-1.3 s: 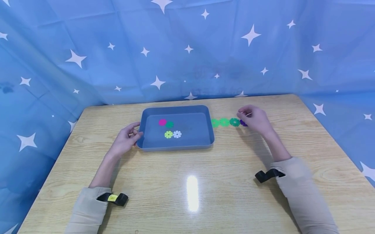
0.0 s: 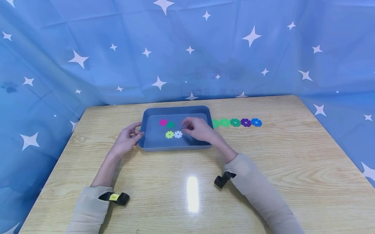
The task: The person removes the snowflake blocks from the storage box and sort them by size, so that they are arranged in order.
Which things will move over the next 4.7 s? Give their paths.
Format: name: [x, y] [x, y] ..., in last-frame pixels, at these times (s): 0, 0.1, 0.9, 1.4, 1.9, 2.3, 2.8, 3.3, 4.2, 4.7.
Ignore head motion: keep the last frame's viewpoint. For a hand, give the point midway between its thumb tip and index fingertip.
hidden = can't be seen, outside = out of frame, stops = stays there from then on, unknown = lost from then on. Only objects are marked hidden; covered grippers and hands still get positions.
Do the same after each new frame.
white snowflake block: [178, 135] [178, 135] [181, 134] [185, 128] [198, 117] [215, 113] [241, 113] [262, 116] [266, 121] [266, 121]
right hand: [186, 129] [184, 131] [186, 133] [190, 128] [203, 115] [220, 111] [246, 111] [269, 114] [274, 121] [274, 119]

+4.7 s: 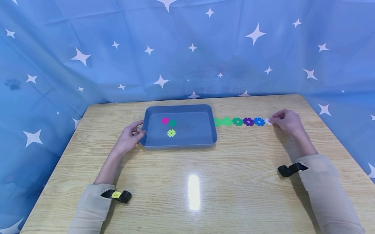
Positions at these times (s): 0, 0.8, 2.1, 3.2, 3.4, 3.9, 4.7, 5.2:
yellow snowflake block: [171, 133] [171, 133] [171, 133] [176, 127] [182, 123] [201, 115] [244, 112] [270, 115]
right hand: [277, 118] [249, 109] [185, 126] [182, 127] [187, 123] [206, 115] [251, 111] [278, 113]

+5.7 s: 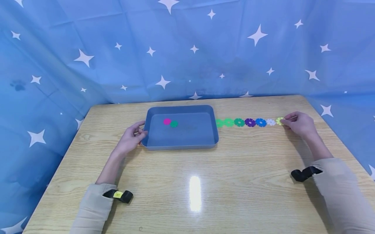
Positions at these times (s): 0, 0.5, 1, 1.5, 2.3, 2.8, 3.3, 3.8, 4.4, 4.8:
small green snowflake block: [174, 124] [174, 124] [174, 124] [174, 124] [174, 124] [174, 124] [174, 123] [177, 122] [195, 112] [213, 108]
right hand: [289, 120] [287, 120] [287, 115] [267, 111] [210, 113] [185, 121] [176, 125] [180, 123] [199, 111] [218, 107]

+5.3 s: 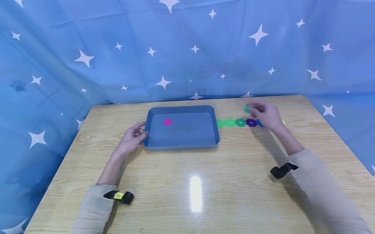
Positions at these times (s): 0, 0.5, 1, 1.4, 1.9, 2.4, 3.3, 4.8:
small green snowflake block: [248, 109] [283, 113] [290, 119] stops
right hand: [253, 107] [288, 110] [298, 118] [298, 120] [298, 117] [279, 109] [214, 112] [173, 122]

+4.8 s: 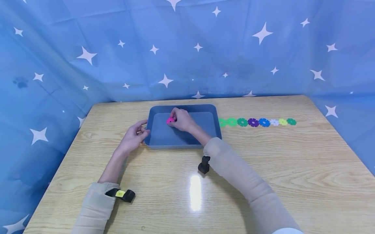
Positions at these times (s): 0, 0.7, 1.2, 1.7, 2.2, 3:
pink snowflake block: [171, 121] [179, 117] [198, 110] [227, 107] [259, 111] [297, 117]
right hand: [174, 121] [184, 115] [203, 109] [232, 106] [263, 109] [305, 113]

